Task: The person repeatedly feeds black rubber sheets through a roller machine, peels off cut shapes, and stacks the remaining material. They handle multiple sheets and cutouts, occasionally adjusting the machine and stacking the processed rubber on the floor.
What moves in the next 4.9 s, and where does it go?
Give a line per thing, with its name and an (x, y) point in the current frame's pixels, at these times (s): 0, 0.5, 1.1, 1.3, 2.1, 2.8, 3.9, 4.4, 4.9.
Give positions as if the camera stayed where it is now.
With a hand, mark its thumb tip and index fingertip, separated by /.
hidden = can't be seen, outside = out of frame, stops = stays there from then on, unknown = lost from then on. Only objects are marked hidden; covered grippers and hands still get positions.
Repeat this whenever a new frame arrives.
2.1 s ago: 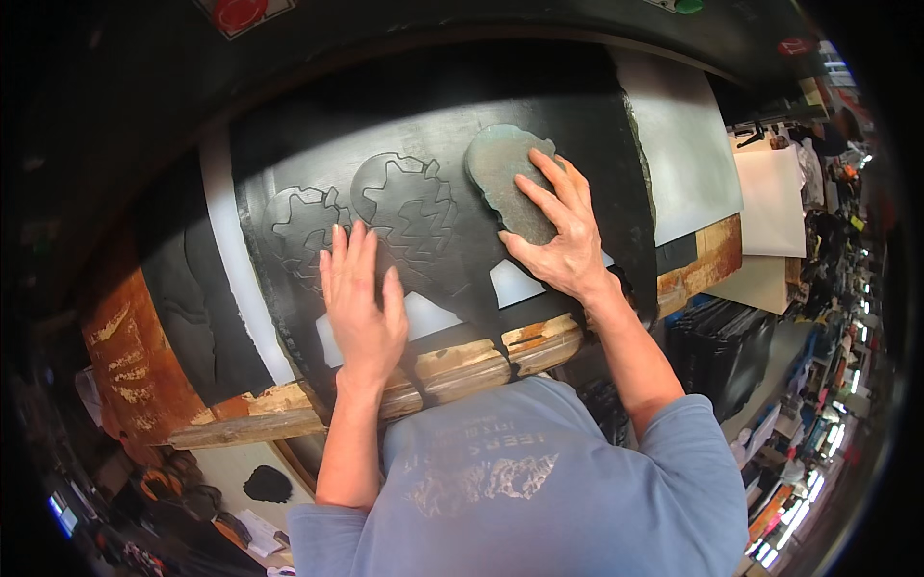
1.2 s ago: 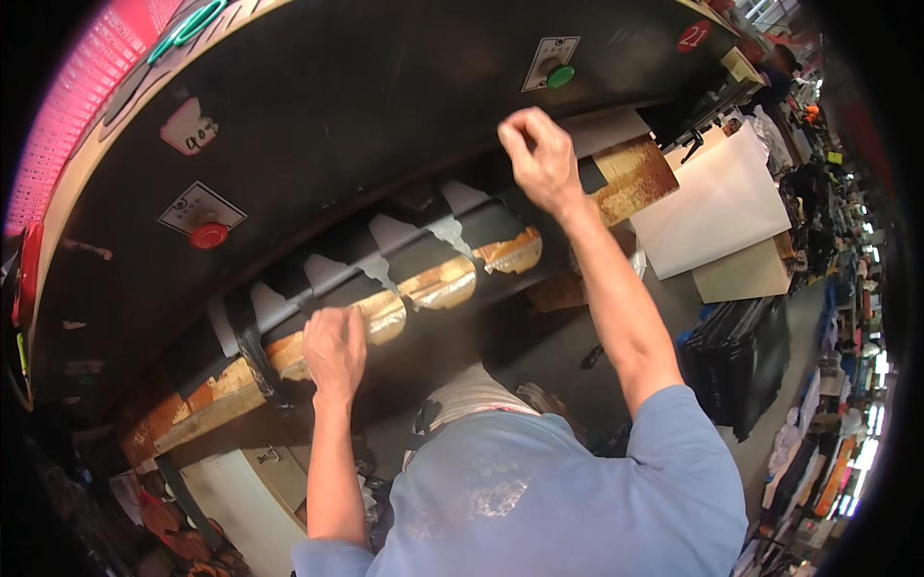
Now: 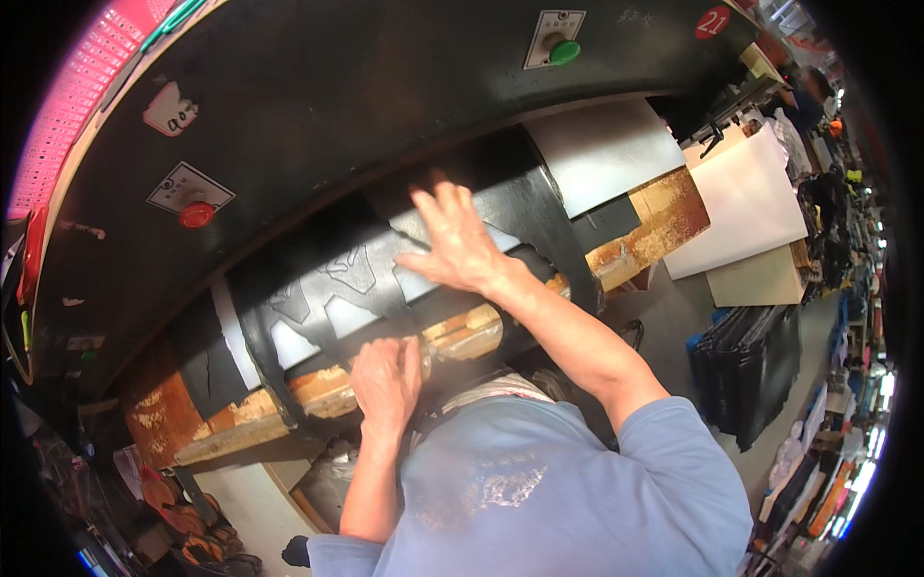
sole-shaped metal cutting die: (409, 209) (464, 200) (480, 201) (480, 201) (491, 196) hidden (521, 275) (545, 279) (583, 286)
large black rubber sheet: (397, 260) (397, 260) (394, 271) (394, 263) (410, 286) (410, 286) (410, 286) (410, 286) (441, 340)
wooden sliding press table: (433, 339) (439, 378) (442, 371) (442, 371) (448, 364) (455, 332) (440, 405) (442, 469) (442, 469)
left hand: (412, 344)/(402, 349) (402, 387)/(402, 383) (397, 357)/(410, 375) (388, 343)/(399, 361) (416, 395)/(414, 386) (407, 347)/(401, 352) (462, 398)/(450, 407) (364, 438)/(335, 429) (325, 423)/(330, 411)
right hand: (407, 261)/(415, 194) (491, 261)/(498, 206) (550, 240)/(560, 250) (547, 209)/(559, 217) (519, 242)/(531, 205) (570, 211)/(576, 215) (552, 277)/(567, 244) (567, 302)/(563, 247) (487, 342)/(481, 316)

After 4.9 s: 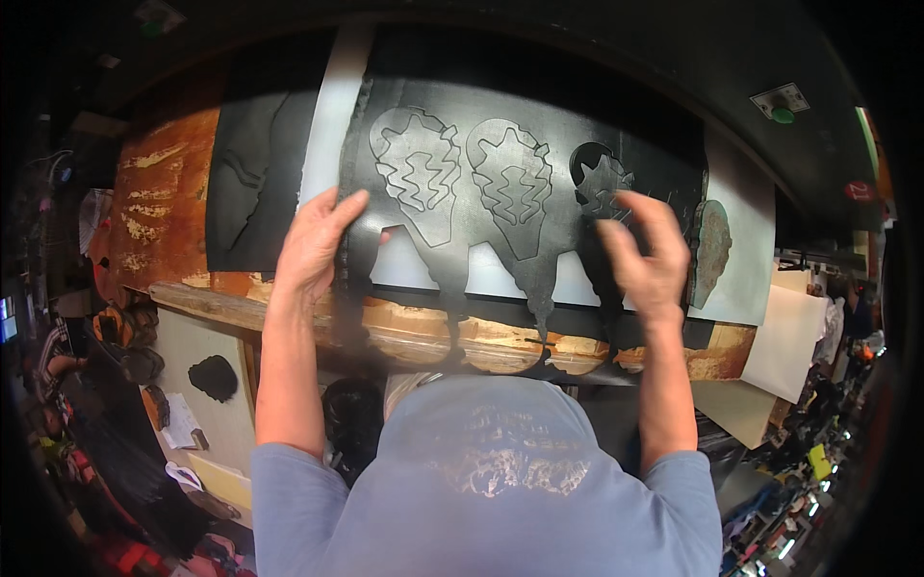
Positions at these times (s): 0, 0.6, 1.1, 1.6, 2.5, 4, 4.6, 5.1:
large black rubber sheet: (520, 209) (522, 197) (524, 210) (537, 220) (549, 210) (549, 210) (544, 201) (540, 197)
black rubber sole cutouts: (419, 170) (426, 145) (507, 181) (513, 175) (619, 147) (738, 206) (677, 223) (685, 219)
left hand: (366, 195)/(372, 191) (353, 187)/(358, 178) (449, 203)/(432, 189) (495, 185)/(506, 184) (446, 207)/(443, 170) (567, 200)/(553, 176) (645, 226)/(641, 228) (659, 231)/(670, 228)
right hand: (606, 230)/(621, 201) (466, 165)/(466, 168) (552, 221)/(552, 196) (518, 245)/(529, 201) (661, 166)/(655, 156) (721, 239)/(719, 236) (654, 271)/(675, 247) (673, 256)/(686, 247)

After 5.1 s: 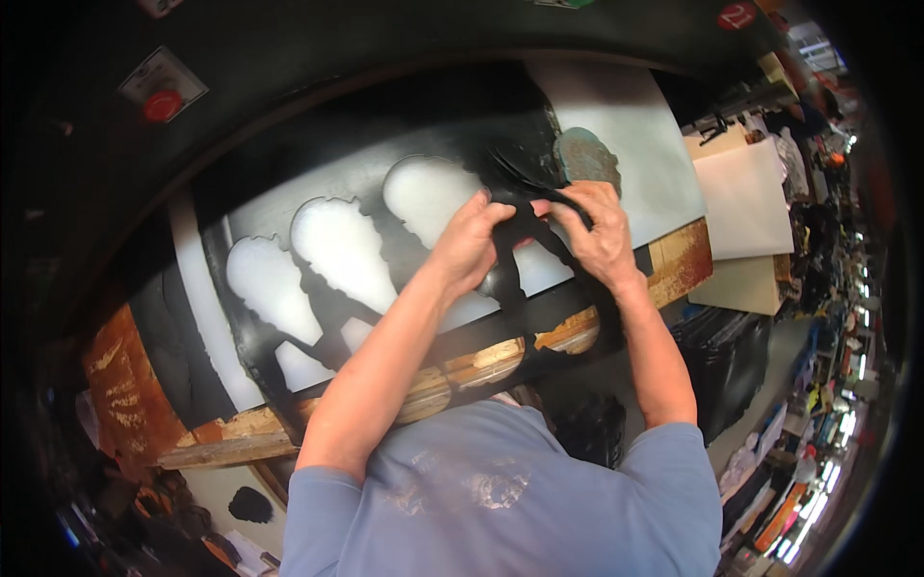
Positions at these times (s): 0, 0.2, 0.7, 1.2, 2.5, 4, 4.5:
large black rubber sheet: (390, 238) (395, 233) (373, 203) stops
black rubber sole cutouts: (531, 176) (577, 139) (381, 244) (371, 385) (256, 488) (273, 509) (259, 496)
left hand: (514, 203)/(529, 190) (508, 227)/(477, 199) (397, 271)/(419, 266) (335, 390)/(326, 370) (253, 498)/(261, 502) (272, 520)/(257, 516) (270, 515)/(250, 503)
right hand: (553, 213)/(563, 195) (601, 163)/(607, 175) (430, 329)/(418, 291) (355, 388)/(333, 364) (247, 457)/(215, 412) (268, 503)/(252, 515) (282, 503)/(274, 503)

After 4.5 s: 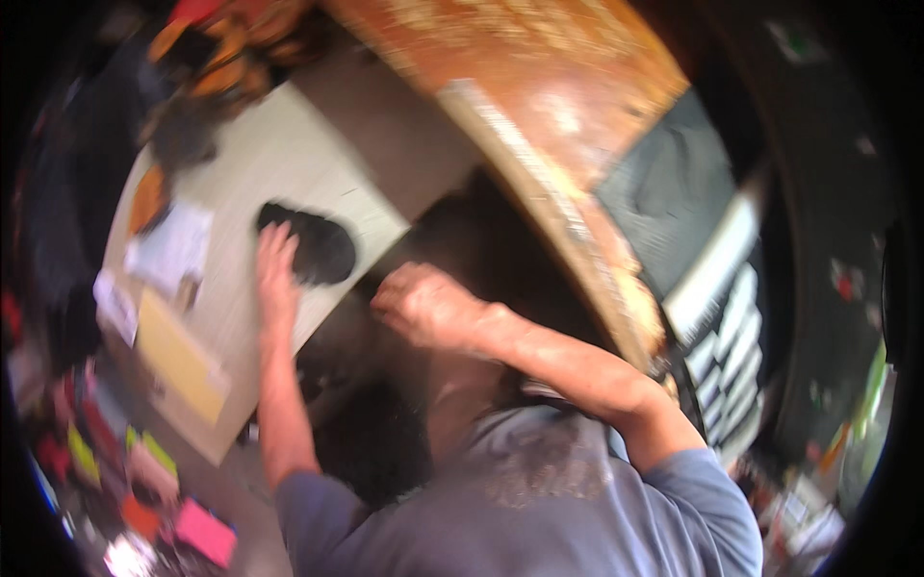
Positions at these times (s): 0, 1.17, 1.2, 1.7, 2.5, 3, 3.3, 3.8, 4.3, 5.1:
sole-shaped metal cutting die: hidden (741, 417) (741, 417) (752, 431) (750, 334) (736, 294) (743, 289) (740, 279) (740, 277) hidden
large black rubber sheet: (729, 361) (745, 364) (742, 362) (732, 347) (726, 323) (733, 332) (733, 332) (733, 332) (733, 332) (662, 343)
wooden sliding press table: (592, 245) (592, 245) (592, 245) (592, 245) (592, 245) (592, 245) (592, 245) (592, 245) (639, 380) (662, 376)
left hand: (281, 269)/(294, 236) (715, 386)/(727, 371) (712, 388)/(724, 377) (678, 398)/(679, 393) (693, 289)/(717, 271) (690, 281)/(720, 255) (690, 291)/(728, 264) (683, 291)/(712, 268) (666, 374)/(668, 377) (665, 365)/(661, 365)
right hand: (391, 317)/(377, 302) (722, 414)/(741, 415) (722, 413)/(741, 414) (739, 429)/(754, 422) (718, 345)/(751, 330) (733, 317)/(738, 279) (690, 301)/(738, 277) (687, 317)/(741, 282) (736, 357)/(753, 350) (720, 406)/(708, 408)

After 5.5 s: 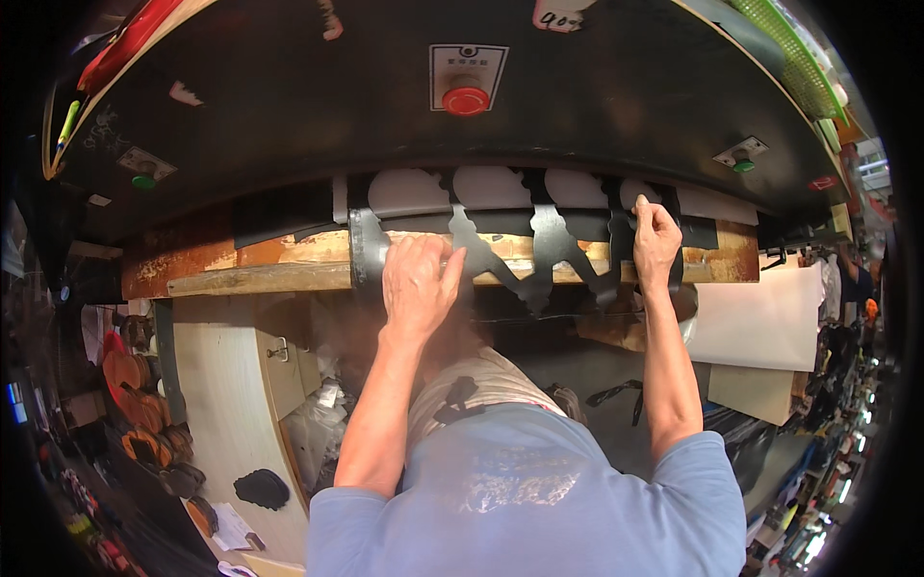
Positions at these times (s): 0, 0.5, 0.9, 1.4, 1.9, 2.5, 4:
sole-shaped metal cutting die: hidden (399, 134) (472, 93) (484, 119) hidden hidden (501, 221)
large black rubber sheet: (527, 231) (517, 213) stops
wooden sliding press table: (476, 260) (446, 257) (446, 257) (482, 256) (506, 266) (505, 252) (498, 367)
left hand: (457, 255)/(445, 256) (374, 176)/(369, 141) (387, 177)/(376, 136) (435, 240)/(438, 226) (438, 244)/(432, 231) (448, 208)/(423, 220) (436, 277)/(434, 244)
right hand: (639, 197)/(632, 213) (394, 171)/(405, 120) (492, 133)/(489, 94) (485, 171)/(492, 118) (711, 113)/(707, 128) (658, 213)/(649, 227) (505, 273)/(511, 213)

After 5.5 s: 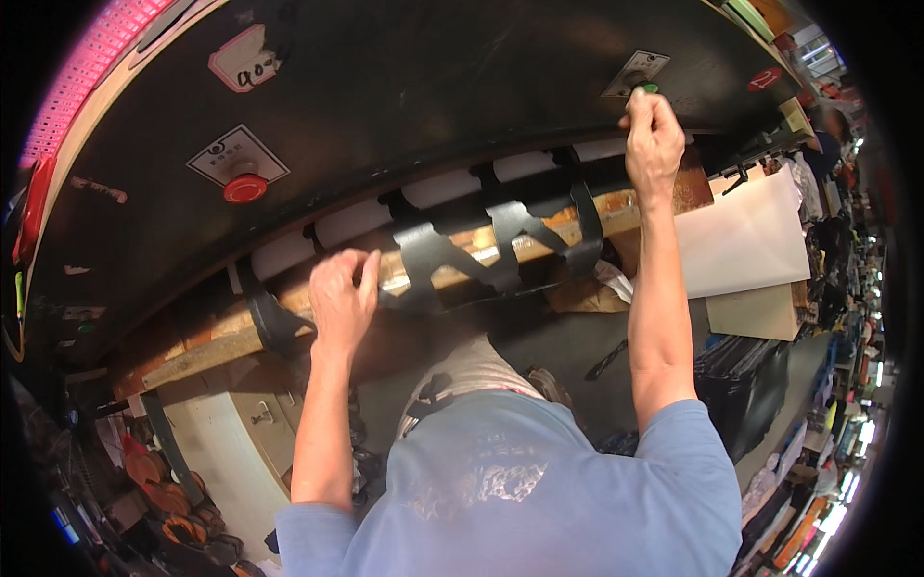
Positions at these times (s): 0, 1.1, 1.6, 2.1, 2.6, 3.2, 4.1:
sole-shaped metal cutting die: hidden hidden (438, 213) (512, 208) (524, 206) stops
large black rubber sheet: (426, 238) (425, 264) (439, 272) (439, 272) (439, 272) (465, 325) (429, 287)
wooden sliding press table: (448, 260) (467, 318) (443, 372) (443, 372) (480, 366) (488, 345) (437, 369)
left hand: (375, 257)/(366, 259) (426, 303)/(418, 317) (377, 285)/(360, 256) (377, 282)/(366, 250) (440, 363)/(433, 367) (446, 328)/(426, 325) (470, 357)/(457, 359)
right hand: (633, 90)/(628, 111) (555, 234)/(557, 245) (451, 273)/(455, 197) (521, 267)/(524, 202) (589, 178)/(595, 174) (564, 275)/(575, 280) (513, 229)/(533, 172)

